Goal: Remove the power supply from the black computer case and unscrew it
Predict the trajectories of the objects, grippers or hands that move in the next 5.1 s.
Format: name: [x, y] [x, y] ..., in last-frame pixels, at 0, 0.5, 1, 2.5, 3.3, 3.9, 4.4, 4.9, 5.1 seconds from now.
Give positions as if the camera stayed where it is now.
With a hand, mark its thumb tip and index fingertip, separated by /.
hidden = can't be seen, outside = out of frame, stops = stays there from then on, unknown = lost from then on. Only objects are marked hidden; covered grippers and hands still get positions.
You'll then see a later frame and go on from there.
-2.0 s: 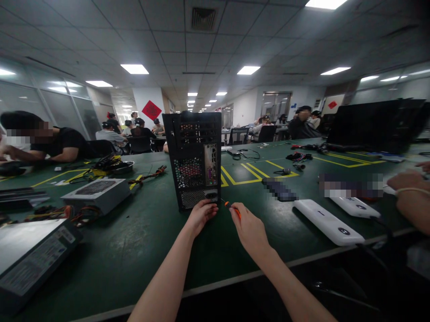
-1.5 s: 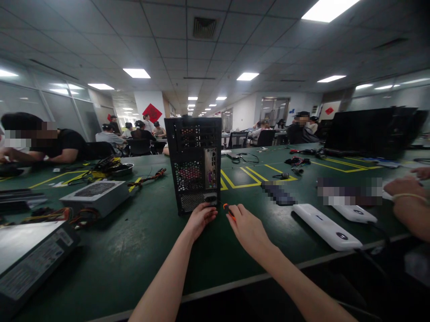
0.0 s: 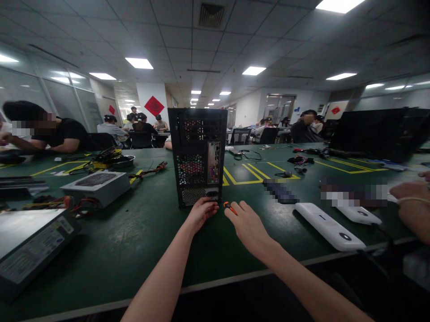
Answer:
orange and black screwdriver: [230, 207] [229, 205] [233, 206] [228, 215] [228, 218] [230, 218] [224, 224] [220, 222] [219, 221]
right hand: [234, 215]/[227, 216] [234, 212]/[230, 213] [235, 208]/[234, 208] [227, 210]/[226, 210] [227, 211]/[224, 211] [228, 212]/[228, 212] [222, 217]/[222, 219] [218, 214]/[218, 216] [218, 214]/[218, 215]

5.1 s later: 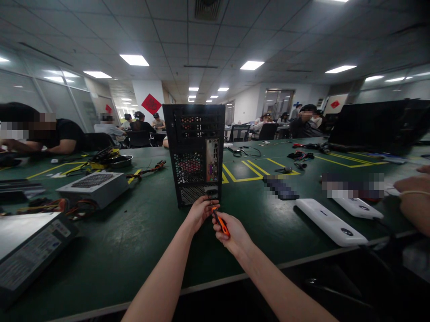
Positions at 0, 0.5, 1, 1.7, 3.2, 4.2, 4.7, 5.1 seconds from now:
orange and black screwdriver: [219, 220] [219, 218] [218, 204] [214, 206] [214, 214] [214, 206] [217, 211] [215, 208]
right hand: [217, 213]/[218, 214] [215, 226]/[218, 211] [221, 213]/[216, 205] [217, 216]/[214, 209] [216, 223]/[205, 213] [217, 220]/[210, 211] [217, 222]/[211, 217] [215, 221]/[212, 216]

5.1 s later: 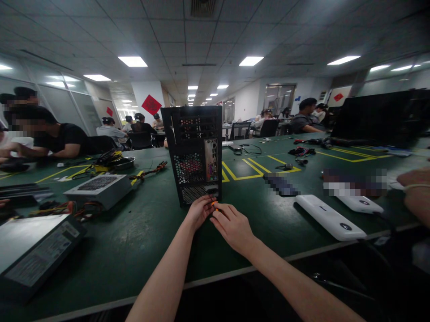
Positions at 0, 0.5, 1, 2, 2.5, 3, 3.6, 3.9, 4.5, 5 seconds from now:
orange and black screwdriver: [215, 207] [217, 206] [216, 210] [218, 215] [217, 215] [218, 216] [217, 219] stops

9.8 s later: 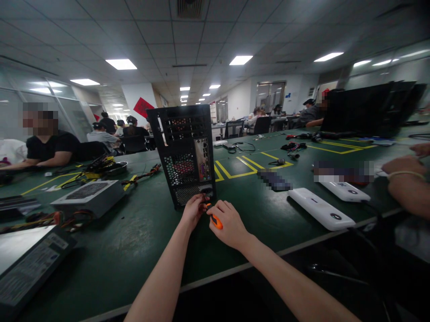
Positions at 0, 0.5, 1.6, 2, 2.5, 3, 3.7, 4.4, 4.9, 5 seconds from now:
orange and black screwdriver: [214, 216] [212, 218] [213, 216] [209, 207] [208, 208] [209, 207] [210, 211] [207, 208] [211, 213] [211, 212]

